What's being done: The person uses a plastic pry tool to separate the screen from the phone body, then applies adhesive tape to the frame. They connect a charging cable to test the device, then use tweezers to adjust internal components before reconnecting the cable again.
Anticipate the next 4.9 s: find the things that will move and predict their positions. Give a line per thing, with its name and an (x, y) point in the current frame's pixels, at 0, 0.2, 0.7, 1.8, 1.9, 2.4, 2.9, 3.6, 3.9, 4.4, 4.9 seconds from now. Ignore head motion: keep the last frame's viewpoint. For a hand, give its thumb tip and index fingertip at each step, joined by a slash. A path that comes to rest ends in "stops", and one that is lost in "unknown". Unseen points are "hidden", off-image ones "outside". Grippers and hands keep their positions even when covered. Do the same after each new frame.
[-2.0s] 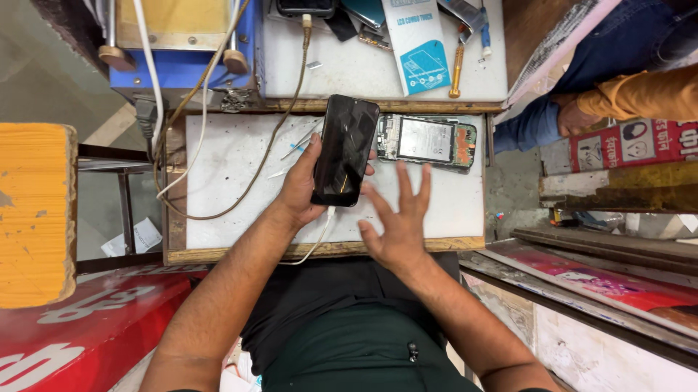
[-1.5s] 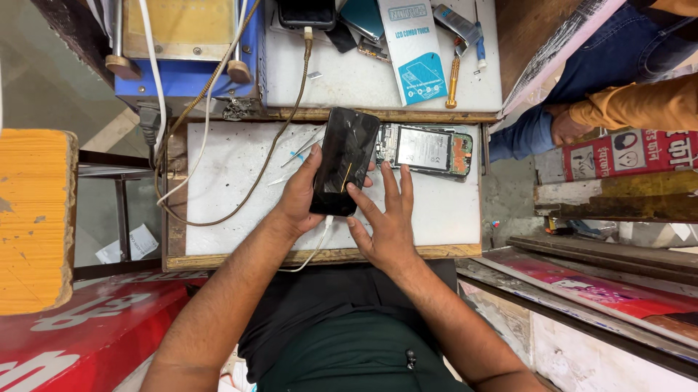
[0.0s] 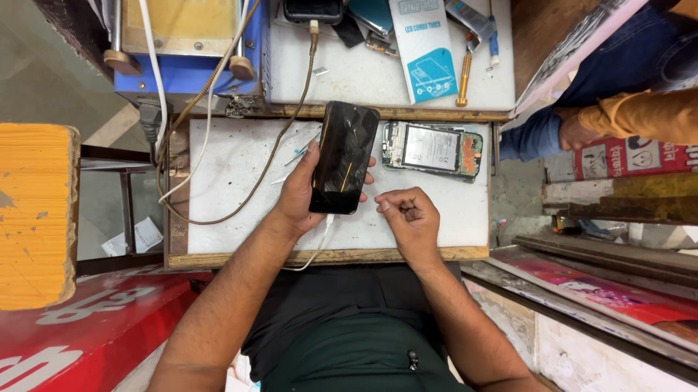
black smartphone with loose screen: (344, 158) (344, 159) (334, 150) (339, 154) (339, 153) (338, 153) (341, 154) (350, 162) (352, 164) (364, 184) (388, 181)
white charging cable: (315, 254) (315, 254) (316, 254) (320, 254) (321, 252) (319, 254) (319, 254) (315, 255) (315, 256) (342, 260) hidden
left hand: (310, 141)/(359, 141) (311, 141)/(360, 140) (298, 135)/(351, 133) (304, 139)/(355, 137) (303, 137)/(355, 135) (304, 138)/(354, 135) (307, 138)/(355, 136) (322, 143)/(369, 157) (324, 146)/(367, 155) (352, 195)/(353, 150) (393, 217)/(349, 152)
right hand: (385, 204)/(388, 202) (378, 205)/(375, 200) (342, 222)/(336, 217) (330, 228)/(322, 233) (336, 228)/(329, 228) (378, 213)/(370, 215) (374, 218)/(370, 214) (385, 192)/(378, 184) (386, 193)/(380, 181) (396, 190)/(398, 158) (377, 239)/(377, 165)

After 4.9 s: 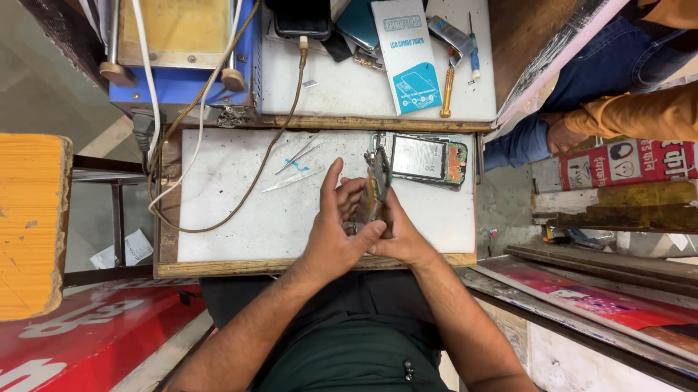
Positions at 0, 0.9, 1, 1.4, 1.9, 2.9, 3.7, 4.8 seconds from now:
black smartphone with loose screen: (376, 191) (354, 211) (365, 210) (378, 204) (356, 193) (352, 193) (347, 190) (346, 176)
curved metal tweezers: (296, 157) (296, 157) (296, 157) (296, 158) (297, 159) (287, 200) (263, 212) (317, 185)
white charging cable: hidden hidden hidden (288, 260) (296, 230) (301, 223) hidden hidden
left hand: (381, 225)/(338, 162) (349, 191)/(354, 167) (359, 190)/(361, 158) (333, 165)/(327, 144) (291, 172)/(288, 161) (304, 226)/(298, 207) (286, 231)/(286, 213) (330, 207)/(330, 195)
right hand: (366, 247)/(366, 175) (385, 229)/(395, 167) (382, 230)/(399, 173) (381, 209)/(417, 175) (416, 167)/(392, 154) (409, 183)/(390, 174) (408, 188)/(383, 178) (368, 170)/(371, 162)

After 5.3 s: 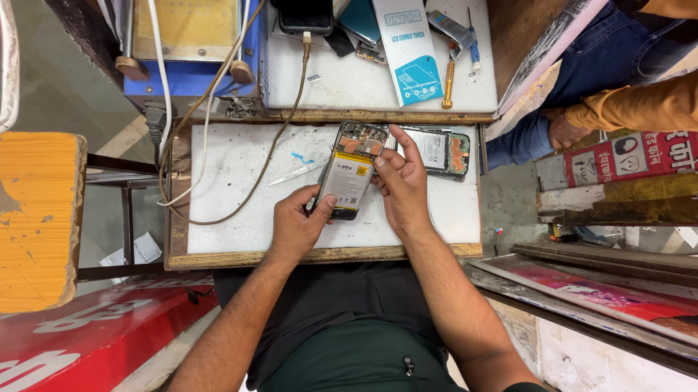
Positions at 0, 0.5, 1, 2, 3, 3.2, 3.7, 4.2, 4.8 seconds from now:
black smartphone with loose screen: (351, 171) (353, 172) (353, 172) (348, 174) (361, 219) (359, 222) (363, 221) (375, 208) (372, 206)
curved metal tweezers: (323, 176) (326, 173) (326, 173) (318, 174) (288, 210) (301, 214) (279, 229) (303, 278) (355, 242)
left hand: (333, 199)/(335, 188) (336, 199)/(336, 187) (337, 199)/(337, 188) (335, 203)/(329, 189) (282, 225)/(279, 211) (298, 222)/(293, 211) (291, 225)/(280, 230) (318, 262)/(314, 253) (358, 258)/(349, 254)
right hand: (378, 160)/(391, 129) (379, 159)/(385, 134) (377, 158)/(380, 138) (374, 171)/(404, 128) (340, 239)/(388, 219) (336, 242)/(383, 223) (341, 240)/(379, 220) (356, 225)/(390, 203) (350, 220)/(385, 202)

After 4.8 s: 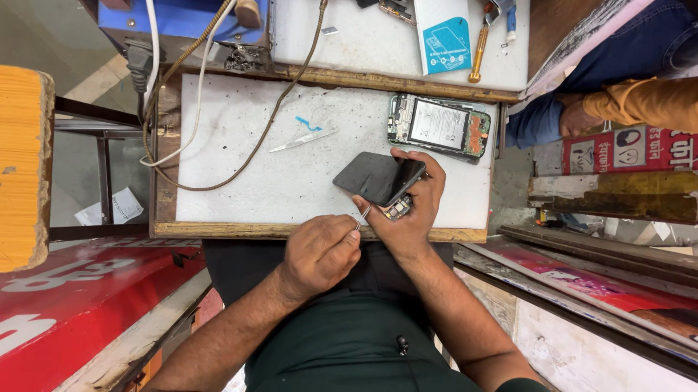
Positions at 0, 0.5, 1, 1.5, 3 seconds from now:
curved metal tweezers: (361, 220) (363, 220) (367, 225) (372, 228) (379, 234)
left hand: (362, 237)/(355, 233) (363, 234)/(356, 234) (367, 240)/(359, 238) (371, 243)/(366, 241) (376, 250)/(372, 246)
right hand: (354, 195)/(395, 179) (353, 196)/(393, 175) (355, 200)/(397, 173) (361, 205)/(408, 173) (377, 202)/(430, 167)

